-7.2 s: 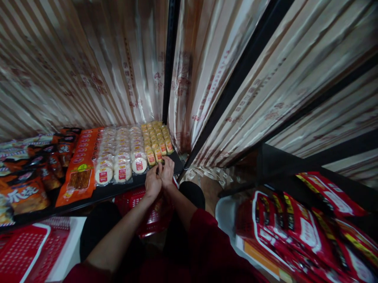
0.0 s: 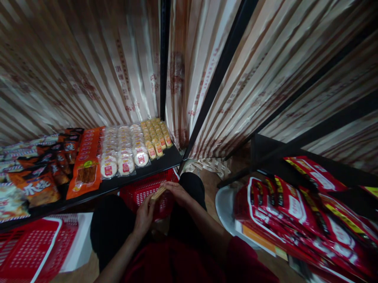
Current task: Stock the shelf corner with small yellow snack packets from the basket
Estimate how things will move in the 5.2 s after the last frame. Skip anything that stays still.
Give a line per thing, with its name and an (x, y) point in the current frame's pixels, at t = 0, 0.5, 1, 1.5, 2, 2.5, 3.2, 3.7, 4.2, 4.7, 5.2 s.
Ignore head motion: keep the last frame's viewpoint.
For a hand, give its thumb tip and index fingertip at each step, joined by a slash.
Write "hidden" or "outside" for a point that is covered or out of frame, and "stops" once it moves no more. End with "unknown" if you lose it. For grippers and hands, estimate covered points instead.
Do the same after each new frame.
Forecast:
small yellow snack packet: (158, 193) (157, 191) (156, 189) (158, 185) (161, 177) (165, 171) (168, 163) (169, 154) (169, 149) (167, 145) (166, 144)
left hand: (153, 201)/(154, 194) (155, 196)/(153, 193) (152, 191)/(150, 190) (156, 184)/(152, 181) (160, 177)/(158, 174) (164, 170)/(163, 166) (165, 166)/(165, 164) (166, 162)/(166, 155) (166, 157)/(167, 152) (164, 158)/(163, 153) (164, 158)/(163, 152)
right hand: (163, 186)/(161, 186) (163, 186)/(160, 183) (163, 186)/(162, 185) (164, 186)/(163, 185) (167, 184)/(165, 176) (168, 178)/(168, 169) (169, 170)/(171, 164) (170, 160)/(171, 154) (169, 153)/(171, 148) (167, 149)/(170, 145) (166, 149)/(168, 145)

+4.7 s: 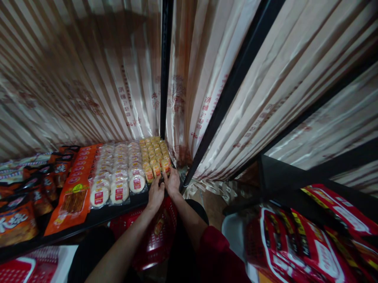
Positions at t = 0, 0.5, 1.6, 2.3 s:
left hand: (162, 183)/(161, 177) (161, 183)/(161, 176) (161, 181)/(163, 176) (163, 188)/(167, 184)
right hand: (166, 172)/(169, 167) (164, 173)/(167, 167) (165, 174)/(166, 170) (169, 179)/(167, 174)

